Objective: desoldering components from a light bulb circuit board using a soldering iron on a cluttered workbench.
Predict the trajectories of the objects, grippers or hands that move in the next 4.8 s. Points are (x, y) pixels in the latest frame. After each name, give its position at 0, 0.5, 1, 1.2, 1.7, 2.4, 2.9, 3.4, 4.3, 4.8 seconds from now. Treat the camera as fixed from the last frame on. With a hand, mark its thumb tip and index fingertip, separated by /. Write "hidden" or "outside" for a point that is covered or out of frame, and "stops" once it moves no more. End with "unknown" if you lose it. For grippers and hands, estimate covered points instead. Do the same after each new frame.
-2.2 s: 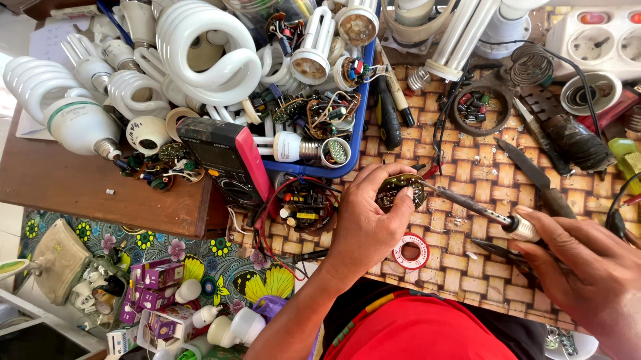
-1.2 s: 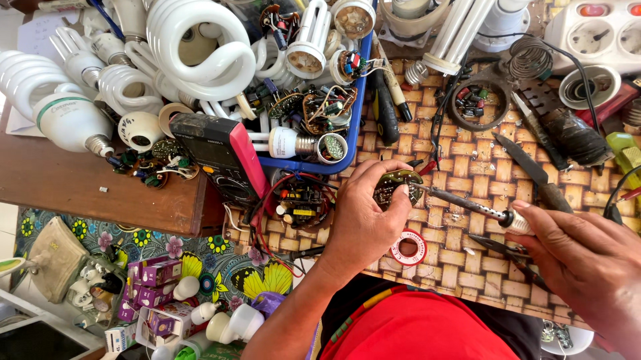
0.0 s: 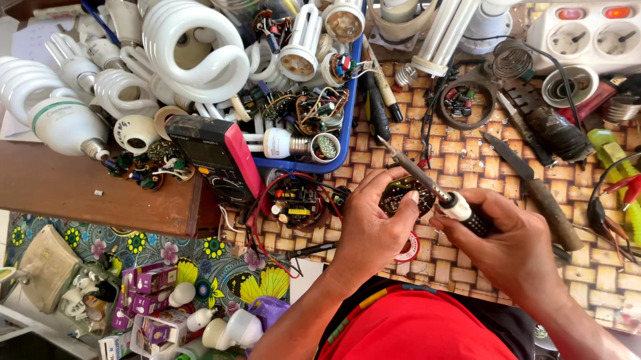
round green circuit board: (408, 197) (404, 190) (403, 186) (403, 187) (401, 190) (396, 192) stops
soldering iron with white collar: (443, 195) (448, 188) (447, 183) (443, 185) (437, 189) (439, 194) (501, 220) (499, 220) (495, 218) (495, 216)
right hand: (440, 224)/(454, 207) (436, 212)/(440, 210) (431, 210)/(437, 206) (428, 211)/(432, 206) (426, 215)/(431, 213) (436, 226)/(440, 218) (504, 235)/(522, 211) (505, 234)/(519, 214) (501, 238)/(512, 209) (503, 237)/(514, 206)

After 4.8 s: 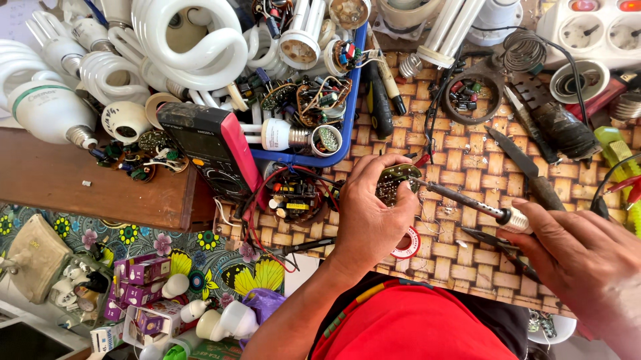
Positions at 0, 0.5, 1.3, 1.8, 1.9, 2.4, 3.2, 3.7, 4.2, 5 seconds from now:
round green circuit board: (398, 184) (396, 184) (396, 182) (397, 184) (397, 183) (399, 183) (402, 181) (401, 180) (401, 179) (414, 186)
soldering iron with white collar: (499, 214) (500, 211) (503, 203) (506, 204) (506, 204) (509, 203) (511, 202) (510, 200) (509, 200) (451, 185)
left hand: (402, 187)/(407, 164) (401, 187)/(407, 165) (399, 184)/(405, 165) (401, 187)/(408, 166) (401, 187)/(407, 166) (404, 185)/(409, 161) (408, 182)/(412, 157) (409, 186)/(412, 157) (408, 185)/(411, 157) (426, 192)/(422, 165)
right hand: (507, 236)/(519, 205) (511, 230)/(523, 199) (541, 213)/(531, 190) (550, 217)/(535, 187) (544, 215)/(534, 189) (546, 210)/(536, 189) (546, 210)/(537, 189) (550, 208)/(535, 189) (547, 208)/(537, 188) (441, 209)/(452, 204)

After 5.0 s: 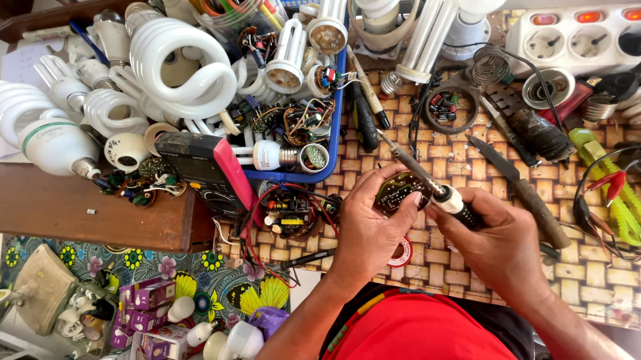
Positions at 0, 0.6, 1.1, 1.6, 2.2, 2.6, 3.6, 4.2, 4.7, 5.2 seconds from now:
round green circuit board: (403, 193) (406, 191) (405, 192) (401, 194) (401, 192) (400, 193) (382, 187) stops
soldering iron with white collar: (438, 190) (439, 188) (434, 188) (431, 191) (432, 188) (430, 188) (466, 195) (470, 215) stops
left hand: (413, 198)/(407, 172) (410, 192)/(408, 166) (409, 193)/(410, 172) (407, 193)/(406, 177) (406, 192)/(402, 171) (407, 191)/(402, 173) (386, 187)/(388, 171) (384, 184)/(386, 170) stops
right hand: (431, 214)/(440, 208) (429, 209)/(437, 203) (425, 208)/(430, 207) (423, 211)/(430, 204) (424, 209)/(430, 200) (423, 208)/(427, 199) (480, 216)/(479, 200) (481, 230)/(493, 217) (477, 229)/(493, 217) (483, 228)/(496, 211)

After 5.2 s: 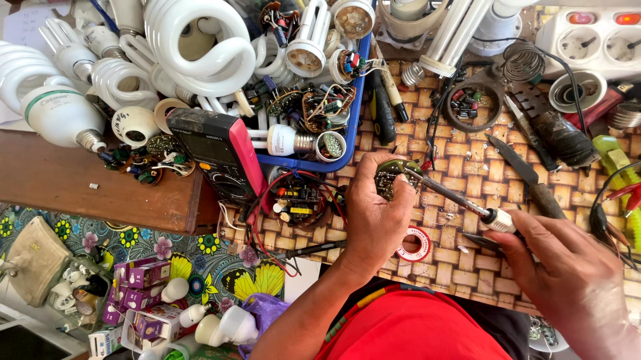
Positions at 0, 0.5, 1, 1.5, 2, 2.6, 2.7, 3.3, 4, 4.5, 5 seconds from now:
round green circuit board: (398, 179) (397, 178) (399, 178) (399, 181) (400, 184) (401, 182) (406, 184) (419, 185) (415, 180) (396, 176) (397, 175)
soldering iron with white collar: (486, 214) (491, 204) (496, 200) (499, 202) (501, 205) (510, 204) (496, 200) (453, 182) (466, 184) (500, 209) (496, 208)
left hand: (398, 179)/(401, 164) (398, 176)/(399, 164) (399, 176)/(401, 162) (400, 180)/(403, 168) (400, 184)/(403, 168) (403, 182)/(406, 165) (408, 185)/(412, 167) (419, 191)/(427, 165) (418, 180)/(418, 158) (397, 178)/(396, 153) (396, 178)/(397, 153)
right hand: (497, 230)/(512, 214) (507, 224)/(519, 207) (515, 221)/(524, 199) (520, 223)/(529, 201) (520, 224)/(532, 203) (523, 225)/(534, 202) (508, 221)/(523, 199) (449, 206)/(455, 202) (457, 210)/(461, 199) (503, 218)/(520, 199) (501, 217)/(517, 203)

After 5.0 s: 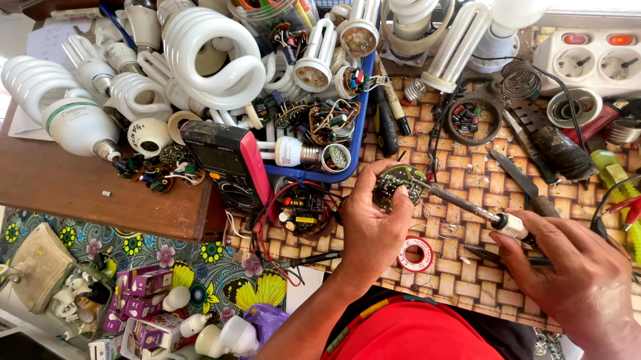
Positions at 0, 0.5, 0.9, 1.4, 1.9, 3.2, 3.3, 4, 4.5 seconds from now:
round green circuit board: (400, 187) (398, 189) (396, 189) (399, 190) (401, 189) (414, 196) (414, 197) (409, 199) (407, 196)
soldering iron with white collar: (497, 220) (493, 220) (493, 219) (500, 219) (513, 216) (447, 191) (444, 191) stops
left hand: (399, 190)/(399, 165) (396, 192)/(401, 171) (397, 192)/(404, 171) (399, 193)/(406, 170) (401, 194)/(406, 168) (416, 195)/(413, 175) (420, 197)/(416, 177) (424, 198)/(416, 173) (416, 196)/(414, 174)
right hand: (501, 229)/(517, 215) (497, 230)/(514, 215) (499, 230)/(512, 214) (505, 226)/(517, 209) (510, 230)/(527, 207) (435, 212)/(447, 217) (433, 213)/(445, 216) (431, 215)/(437, 205) (430, 218)/(435, 205)

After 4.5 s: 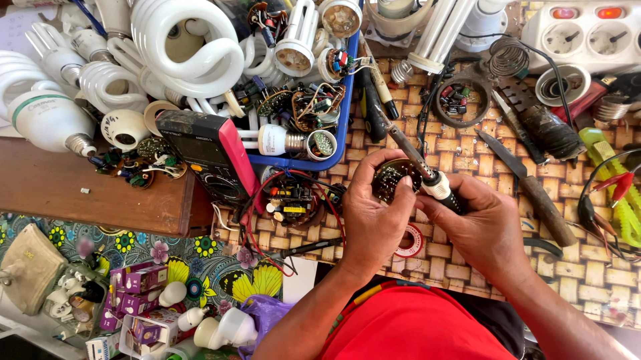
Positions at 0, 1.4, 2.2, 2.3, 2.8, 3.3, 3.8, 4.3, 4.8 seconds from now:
round green circuit board: (397, 181) (391, 182) (393, 182) (393, 181) (394, 181) (395, 182) (394, 183) (403, 188) (411, 180)
soldering iron with white collar: (429, 175) (488, 210) (490, 207) (490, 206) (493, 205) (494, 206) (498, 206) (440, 183) (455, 180)
left hand: (405, 181)/(402, 158) (397, 182)/(398, 164) (398, 182)/(402, 168) (398, 181)/(402, 167) (400, 183)/(404, 168) (400, 185)/(404, 170) (400, 184)/(401, 167) (411, 188)/(409, 169) (405, 193)/(402, 161)
right hand: (421, 203)/(425, 189) (493, 222)/(513, 207) (497, 222)/(511, 204) (497, 223)/(511, 208) (501, 222)/(513, 198) (505, 219)/(516, 199) (503, 227)/(517, 208) (437, 204)/(443, 194) (441, 205)/(449, 209)

